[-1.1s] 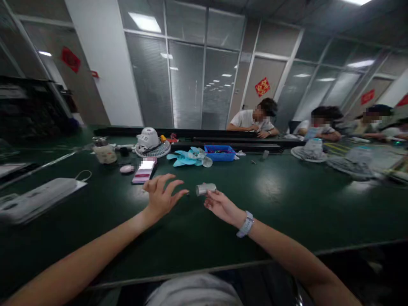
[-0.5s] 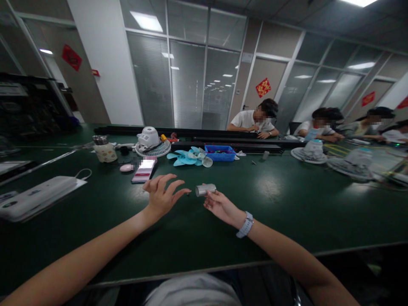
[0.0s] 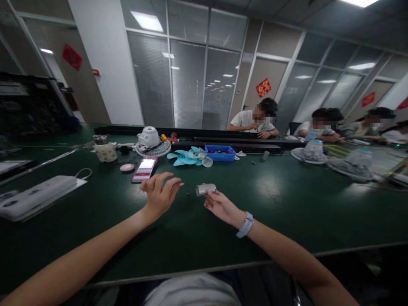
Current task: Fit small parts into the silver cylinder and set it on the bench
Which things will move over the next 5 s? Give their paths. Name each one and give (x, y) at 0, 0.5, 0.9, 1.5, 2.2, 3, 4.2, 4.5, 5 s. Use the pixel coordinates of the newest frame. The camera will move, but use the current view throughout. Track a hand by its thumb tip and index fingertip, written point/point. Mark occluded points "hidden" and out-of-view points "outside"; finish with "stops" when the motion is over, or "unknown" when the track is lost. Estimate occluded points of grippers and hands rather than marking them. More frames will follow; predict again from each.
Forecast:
silver metal cylinder: (206, 190) (217, 178) (266, 170) (269, 175) (267, 178) (267, 178) (263, 175) (196, 193) (194, 197)
left hand: (180, 184)/(177, 180) (179, 183)/(180, 180) (177, 185)/(178, 180) (176, 184)/(178, 181) (173, 186)/(176, 183) (174, 187)/(177, 184) (176, 189)/(178, 185) (183, 185)/(183, 183) (194, 194)/(195, 192)
right hand: (208, 193)/(205, 184) (216, 182)/(215, 176) (263, 167)/(268, 166) (265, 172)/(276, 166) (183, 195)/(183, 194) (269, 168)/(270, 169) (255, 172)/(262, 168) (191, 201)/(192, 187) (188, 207)/(189, 194)

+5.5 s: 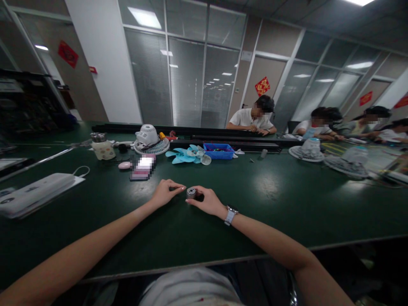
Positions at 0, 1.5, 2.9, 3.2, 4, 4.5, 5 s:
silver metal cylinder: (191, 194) (273, 178) (273, 178) (276, 176) (192, 192) stops
left hand: (184, 188)/(186, 188) (173, 178)/(176, 180) (175, 180)/(177, 181) (175, 180)/(178, 182) (190, 189)/(193, 184) (191, 184)/(192, 184) (184, 192)/(186, 192)
right hand: (187, 203)/(188, 191) (187, 199)/(183, 187) (278, 171)/(279, 171) (270, 174)/(278, 172) (188, 201)/(188, 191) stops

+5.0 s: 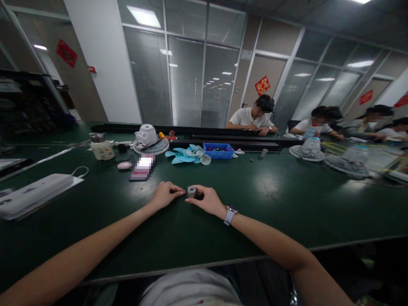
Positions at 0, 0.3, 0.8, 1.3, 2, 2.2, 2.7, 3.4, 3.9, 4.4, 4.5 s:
silver metal cylinder: (191, 192) (204, 181) (266, 171) (265, 177) (265, 177) (265, 177) (265, 177) (269, 173) (268, 174) (263, 170) (241, 166)
small dark part: (183, 193) (183, 193) (183, 193) (183, 193) (189, 191) (223, 166) hidden hidden hidden hidden hidden
left hand: (184, 192)/(185, 193) (179, 180)/(182, 184) (173, 183)/(179, 187) (172, 184)/(172, 191) (172, 186)/(170, 194) stops
right hand: (187, 202)/(187, 190) (199, 187)/(200, 177) (261, 170)/(266, 168) (235, 168)/(240, 158) (193, 194)/(187, 192) (227, 169)/(222, 166) (272, 168)/(272, 165) (268, 169)/(268, 166) (264, 173)/(269, 172) (256, 167)/(261, 169) (235, 167)/(241, 168)

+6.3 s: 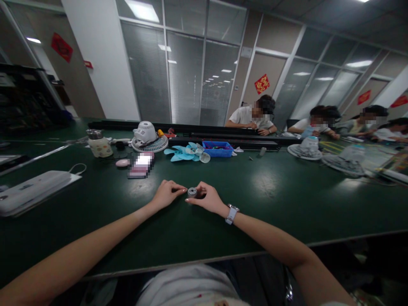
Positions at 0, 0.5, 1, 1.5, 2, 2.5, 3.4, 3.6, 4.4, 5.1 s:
silver metal cylinder: (192, 193) (215, 174) (266, 171) (262, 176) (262, 176) (262, 176) (262, 176) (262, 176) (233, 169) (189, 194)
left hand: (185, 190)/(187, 190) (183, 185)/(185, 185) (181, 181)/(182, 184) (176, 178)/(179, 181) (177, 179)/(179, 182) (178, 179)/(180, 182) (178, 180)/(180, 182) (178, 180)/(180, 182) (179, 180)/(181, 183) (185, 183)/(187, 175)
right hand: (188, 202)/(195, 194) (211, 175)/(218, 174) (261, 170)/(268, 172) (215, 174)/(215, 164) (195, 197)/(186, 196) (257, 160)/(255, 155) (268, 165)/(266, 163) (266, 165)/(266, 163) (225, 170)/(233, 163) (182, 208)/(186, 193)

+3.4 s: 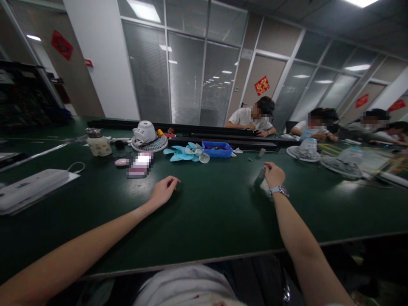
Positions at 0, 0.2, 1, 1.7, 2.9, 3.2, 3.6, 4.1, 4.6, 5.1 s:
silver metal cylinder: (260, 177) (260, 177) (231, 169) (188, 194) stops
left hand: (177, 180)/(179, 182) (177, 180)/(179, 182) (178, 180)/(180, 183) (184, 183)/(186, 175) (192, 197)/(191, 186) (192, 197)/(189, 187) (192, 197)/(187, 188) (191, 195)/(193, 182) (190, 195)/(194, 184) (189, 190)/(189, 181)
right hand: (266, 166)/(265, 164) (264, 166)/(265, 164) (224, 171)/(232, 164) (181, 208)/(185, 193) (186, 202)/(187, 196) stops

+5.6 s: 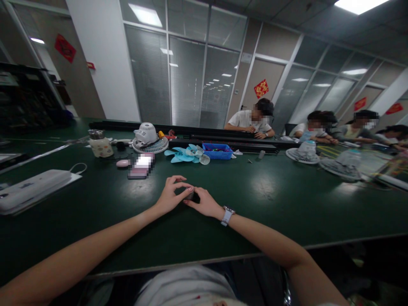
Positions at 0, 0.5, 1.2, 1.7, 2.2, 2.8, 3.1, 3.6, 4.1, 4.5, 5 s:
silver metal cylinder: (189, 194) (190, 193) (259, 173) (257, 173) (257, 173) (257, 173) (257, 173) (257, 173) (258, 171) (254, 171) (190, 192)
left hand: (190, 189)/(192, 187) (183, 180)/(185, 178) (184, 188)/(186, 186) (185, 190)/(185, 189) (173, 178)/(176, 178) (175, 180)/(178, 180) (176, 181)/(178, 181) (176, 181)/(178, 181) (177, 181)/(178, 181) (178, 181)/(179, 181) (189, 189)/(190, 181)
right hand: (185, 203)/(187, 193) (185, 201)/(187, 194) (254, 174)/(259, 176) (197, 190)/(195, 177) (181, 198)/(175, 192) (236, 166)/(232, 162) (259, 166)/(255, 163) (260, 167)/(255, 163) (255, 169)/(257, 163) (249, 171)/(255, 166) (185, 202)/(186, 183)

